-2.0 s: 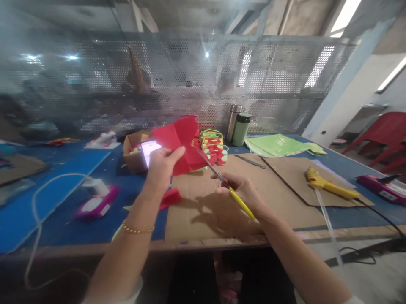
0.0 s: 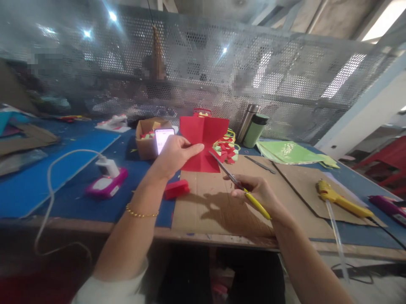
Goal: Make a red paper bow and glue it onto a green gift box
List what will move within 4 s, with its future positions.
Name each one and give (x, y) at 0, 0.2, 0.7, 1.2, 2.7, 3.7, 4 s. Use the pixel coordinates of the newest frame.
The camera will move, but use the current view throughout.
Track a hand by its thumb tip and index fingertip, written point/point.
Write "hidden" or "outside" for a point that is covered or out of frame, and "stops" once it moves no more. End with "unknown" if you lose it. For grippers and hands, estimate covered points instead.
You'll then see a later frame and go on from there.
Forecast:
red paper sheet: (204, 142) (204, 143) (204, 145) (206, 148) (203, 152) stops
right hand: (226, 192)/(221, 184) (226, 193)/(222, 185) (227, 196)/(223, 189) (226, 196)/(222, 187) (228, 200)/(224, 194) stops

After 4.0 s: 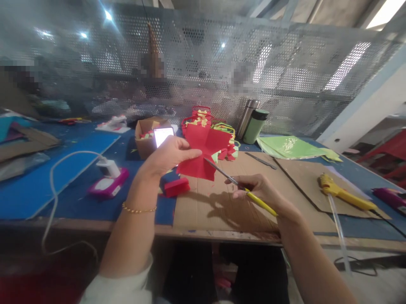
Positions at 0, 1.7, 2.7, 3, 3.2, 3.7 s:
red paper sheet: (203, 149) (230, 142) (228, 141) (231, 148) (233, 147) (236, 149)
yellow-handled scissors: (240, 186) (254, 160) (256, 164) (246, 164) (245, 162) (252, 164)
left hand: (205, 155)/(189, 162) (231, 149)/(223, 159) (230, 145)/(224, 150) unknown
right hand: (229, 196)/(226, 191) (241, 162)/(249, 152) (250, 161)/(253, 151) (240, 165)/(243, 152) (235, 165)/(240, 153) (239, 164)/(239, 155)

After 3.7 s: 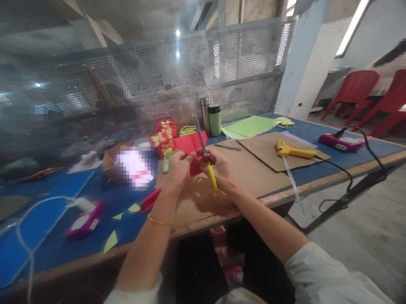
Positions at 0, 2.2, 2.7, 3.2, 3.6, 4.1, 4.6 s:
red paper sheet: (190, 149) (185, 142) (191, 147) (195, 151) (193, 151) (192, 148) (188, 146)
yellow-handled scissors: (206, 158) (214, 155) stops
left hand: (197, 152)/(189, 162) (191, 149)/(184, 147) unknown
right hand: (194, 162)/(195, 154) (199, 154)/(203, 147) (197, 158)/(199, 151) (199, 157)/(202, 150) stops

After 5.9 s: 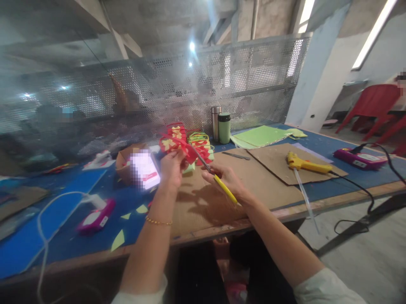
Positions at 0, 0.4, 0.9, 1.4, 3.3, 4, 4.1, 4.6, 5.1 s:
red paper sheet: (185, 151) (185, 150) (184, 150) (183, 149) (212, 153) (210, 157) (209, 157) (205, 163) (204, 169)
yellow-handled scissors: (212, 172) (212, 172) (212, 172) (212, 173) (234, 143) (233, 145) (233, 145) (226, 149) (233, 145)
left hand: (192, 149)/(182, 155) (191, 149)/(184, 153) (191, 148)/(183, 154) (191, 148)/(182, 154) (210, 167)/(202, 152) (206, 159)/(205, 161) (205, 157)/(205, 160) (204, 166)/(200, 168) (203, 173)/(194, 177)
right hand: (199, 175)/(201, 176) (199, 174)/(201, 177) (200, 173)/(200, 176) (199, 173)/(201, 179) (220, 147)/(220, 137) (217, 150)/(217, 139) (216, 151)/(217, 140) (210, 155)/(213, 150) (217, 148)/(219, 143)

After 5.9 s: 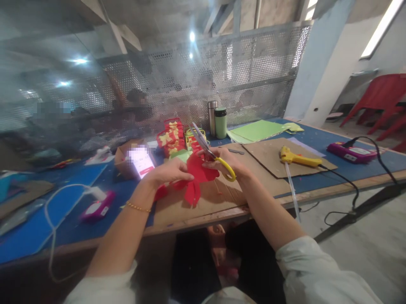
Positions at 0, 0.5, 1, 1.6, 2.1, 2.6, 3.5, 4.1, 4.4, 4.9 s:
red paper sheet: (196, 175) (194, 181) (196, 151) (191, 145) (160, 136) (167, 143) (169, 145) (168, 146) (163, 144) (168, 146)
yellow-handled scissors: (211, 155) (209, 159) (222, 147) (222, 147) (202, 160) (203, 163) (203, 165) (211, 164) (208, 170) (207, 169)
left hand: (196, 181)/(180, 182) (191, 186)/(179, 176) (197, 165)/(197, 173) (189, 154)/(188, 163) (156, 147)/(156, 156) (163, 154)/(161, 162) (165, 155)/(163, 163) (164, 155)/(161, 163) (162, 154)/(160, 162) (166, 156)/(165, 164)
right hand: (200, 168)/(198, 160) (200, 173)/(194, 164) (205, 148)/(207, 135) (206, 148)/(209, 137) (189, 164)/(195, 166) (191, 166)/(197, 170) (189, 167)/(201, 172) (198, 168)/(203, 167) (196, 173)/(202, 174) (193, 171)/(198, 169)

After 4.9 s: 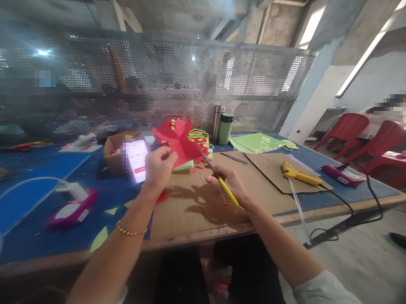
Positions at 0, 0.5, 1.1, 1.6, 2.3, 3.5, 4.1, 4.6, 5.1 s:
red paper sheet: (178, 144) (178, 143) (178, 144) (180, 144) (180, 145) (184, 148) (185, 150) (187, 150) (188, 151)
right hand: (203, 176)/(204, 174) (203, 176)/(203, 174) (203, 179)/(209, 182) (205, 181)/(206, 178) (206, 185)/(206, 177) (207, 186)/(206, 179) stops

